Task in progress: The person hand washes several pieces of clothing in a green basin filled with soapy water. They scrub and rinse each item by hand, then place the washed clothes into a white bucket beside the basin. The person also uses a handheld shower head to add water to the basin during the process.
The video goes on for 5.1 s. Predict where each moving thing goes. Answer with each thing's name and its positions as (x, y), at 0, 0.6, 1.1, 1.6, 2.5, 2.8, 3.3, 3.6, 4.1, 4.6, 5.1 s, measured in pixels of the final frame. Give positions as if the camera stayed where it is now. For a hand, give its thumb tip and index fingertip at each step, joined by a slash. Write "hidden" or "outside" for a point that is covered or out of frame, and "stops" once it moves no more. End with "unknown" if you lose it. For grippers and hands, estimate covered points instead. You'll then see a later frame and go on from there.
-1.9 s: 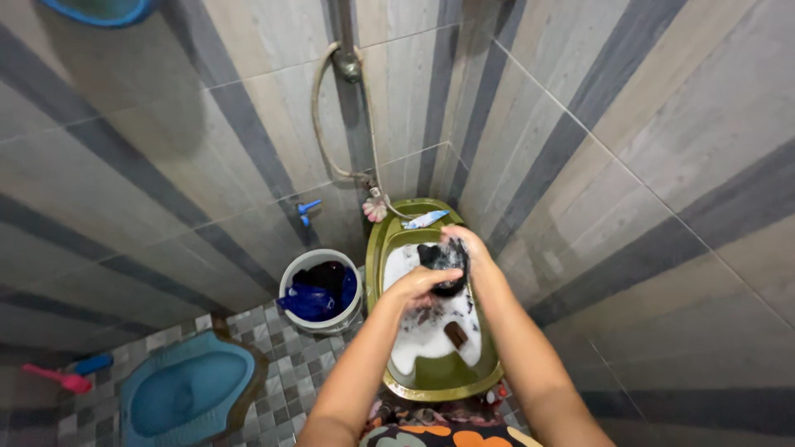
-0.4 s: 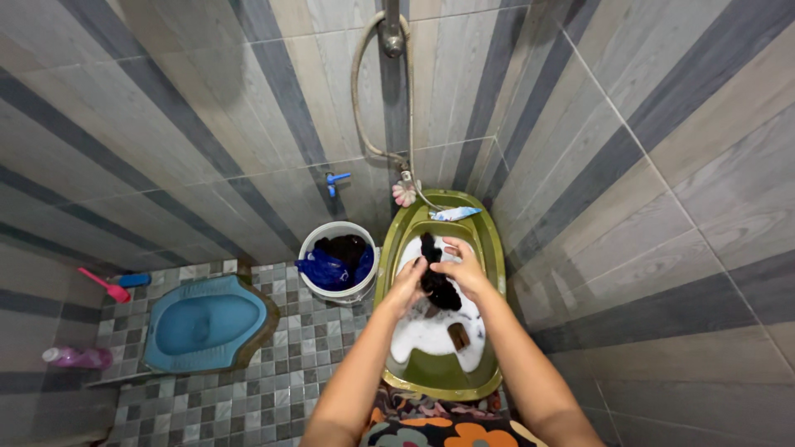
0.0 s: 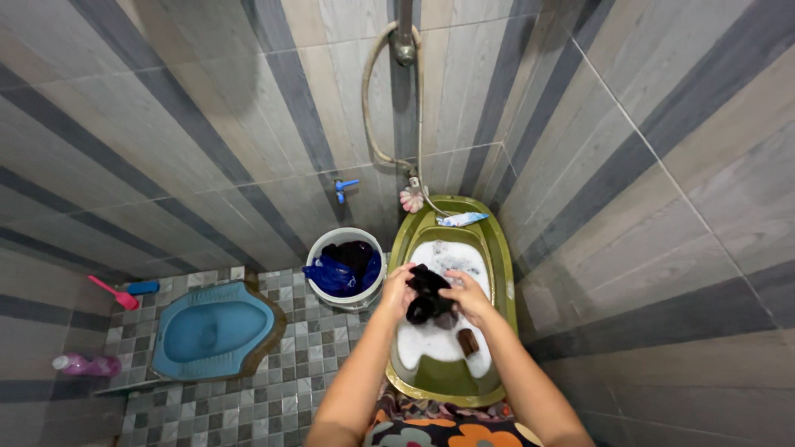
black garment: (427, 296) (451, 263) (438, 293) (441, 274) (458, 257) (468, 217) (440, 239) (465, 251) (447, 283) (455, 279) (446, 265)
left hand: (410, 274)/(414, 263) (420, 256)/(430, 250) (416, 294)/(425, 280) (433, 289)/(436, 272) (430, 244)/(433, 231) (456, 218)/(456, 190) (446, 221)/(459, 222) (467, 232)/(465, 238) (446, 224)/(457, 233) (457, 243)/(464, 254) (453, 239)/(456, 251)
right hand: (442, 290)/(445, 274) (490, 240)/(476, 232) (463, 306)/(450, 281) (444, 277)/(452, 259) (484, 250)/(473, 240) (473, 234)/(476, 197) (434, 223)/(444, 228) (472, 220)/(450, 236) (445, 238)/(446, 242) (461, 226)/(466, 229) (446, 235)/(439, 246)

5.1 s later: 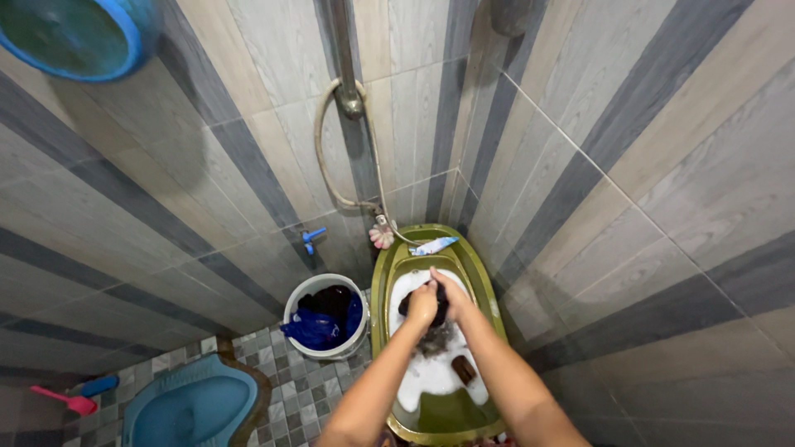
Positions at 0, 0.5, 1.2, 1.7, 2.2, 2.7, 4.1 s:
black garment: (431, 304) (433, 309) (453, 278) (434, 282) (418, 303) (469, 296) (413, 334)
left hand: (434, 277)/(438, 288) (422, 270)/(435, 280) (461, 297)/(453, 295) (426, 253)/(435, 258) (418, 275)/(430, 291) (448, 285)/(469, 301) (391, 319)/(404, 324)
right hand: (426, 274)/(421, 287) (430, 278)/(438, 295) (446, 259)/(447, 252) (431, 308)/(427, 283) (406, 334)/(419, 308) (489, 273)/(467, 268) (409, 315)/(410, 312)

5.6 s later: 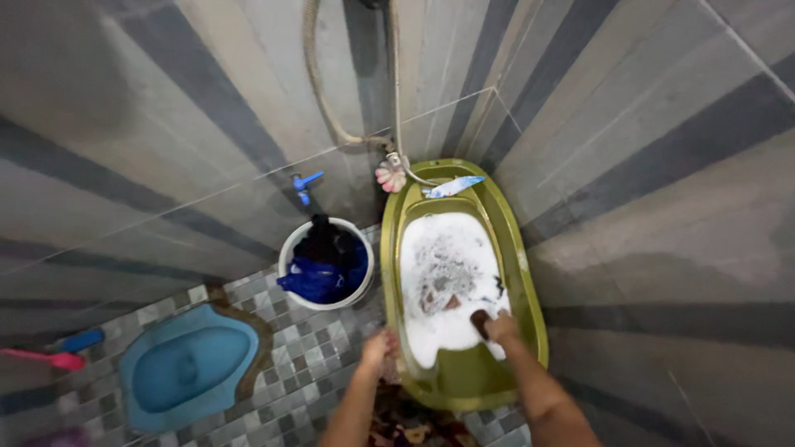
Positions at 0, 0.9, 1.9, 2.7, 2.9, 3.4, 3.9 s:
brown garment with dark trim: (441, 300) (459, 281) (468, 278) (456, 296) (447, 308) (503, 276) (536, 271)
left hand: (388, 323)/(397, 324) (431, 308)/(432, 309) (461, 271)/(450, 271) (449, 263)/(452, 266) (457, 269)/(465, 274) (488, 294)/(486, 292) (489, 290)/(475, 288)
right hand: (477, 325)/(489, 306) (468, 279)/(464, 262) (492, 249)/(482, 252) (455, 270)/(451, 272) (439, 293)/(440, 288) (510, 227)/(498, 239) (559, 236)/(542, 217)

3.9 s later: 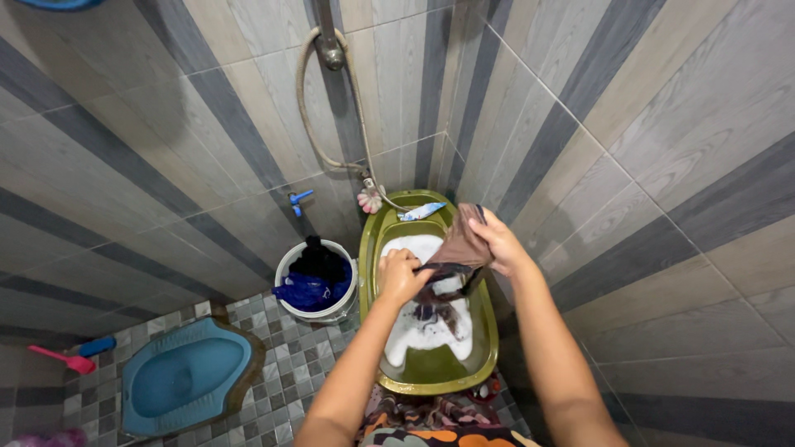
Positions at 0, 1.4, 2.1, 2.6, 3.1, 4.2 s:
brown garment with dark trim: (458, 251) (418, 257) (442, 298) (435, 291) (415, 296) (427, 304)
left hand: (429, 272)/(419, 272) (400, 253)/(396, 216) (434, 280)/(437, 280) (425, 266)/(437, 270) (392, 274)/(415, 274) (412, 284)/(421, 287)
right hand: (473, 222)/(463, 210) (440, 270)/(428, 272) (402, 294)/(405, 291) (426, 255)/(421, 267) (414, 266)/(421, 268) (422, 283)/(416, 290)

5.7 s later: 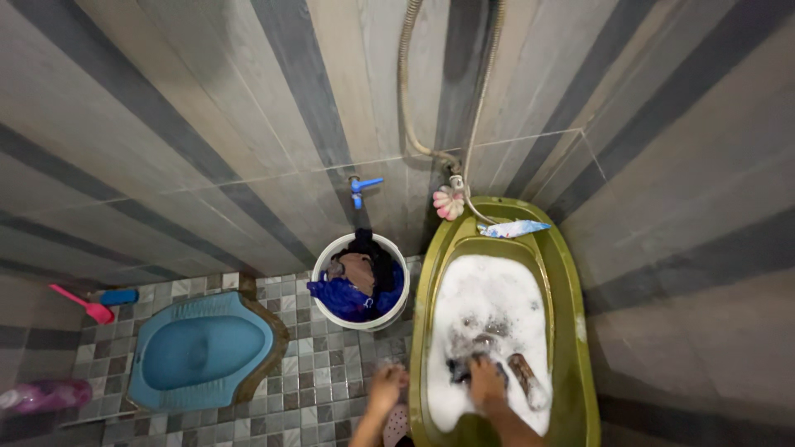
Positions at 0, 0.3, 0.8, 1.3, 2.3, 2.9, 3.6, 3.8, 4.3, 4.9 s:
navy blue garment: (466, 368) (483, 383) (502, 346) (547, 334) (546, 339) (508, 360) (527, 328) (546, 336) (507, 337) (518, 338)
left hand: (401, 360)/(407, 363) (412, 359)/(416, 362) (484, 347)/(469, 329) (511, 308)/(513, 300) (556, 327)/(554, 290) (512, 312)/(521, 320) (524, 306)/(540, 314) (543, 327)/(549, 326) (524, 312)/(534, 316) (499, 296)/(523, 305)
right hand: (466, 381)/(478, 369) (477, 386)/(484, 385) (514, 321)/(519, 329) (604, 286)/(585, 285) (569, 336)/(551, 304) (493, 356)/(498, 346) (545, 286)/(536, 297) (567, 286)/(538, 293) (492, 367)/(496, 363) (548, 288)/(547, 298)

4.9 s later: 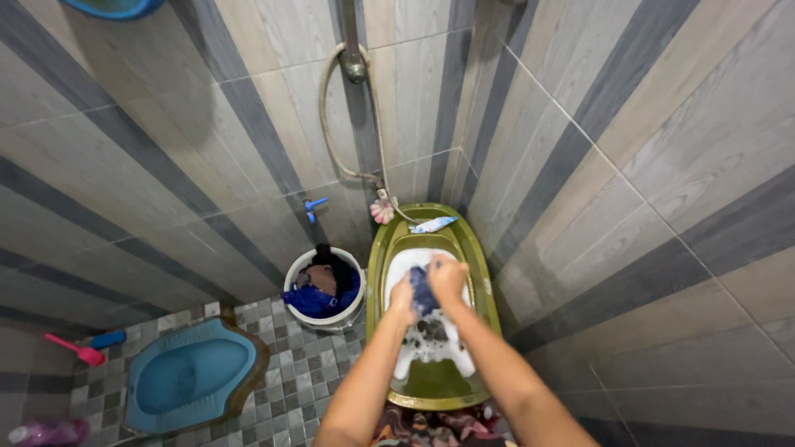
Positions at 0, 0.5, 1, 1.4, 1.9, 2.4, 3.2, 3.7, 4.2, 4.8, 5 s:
navy blue garment: (422, 291) (431, 296) (427, 307) (439, 251) (435, 270) (420, 281) (441, 259) (433, 254) (427, 263) (415, 268) (403, 278)
left hand: (410, 267)/(427, 271) (403, 292)/(394, 284) (389, 318)/(384, 312) (372, 319)/(367, 313) (377, 324)/(377, 317) (393, 312)/(389, 308) (425, 238)/(445, 253) (445, 259)/(447, 268) (439, 276)/(433, 283) (408, 272)/(415, 283) (396, 265)/(414, 273)
right hand: (429, 250)/(432, 258) (452, 270)/(456, 260) (447, 281)/(446, 277) (438, 256)/(439, 253) (422, 287)/(427, 283) (408, 297)/(411, 290) (450, 234)/(449, 230) (431, 234)/(425, 223) (417, 246)/(423, 245) (426, 254)/(417, 238) (404, 273)/(401, 269)

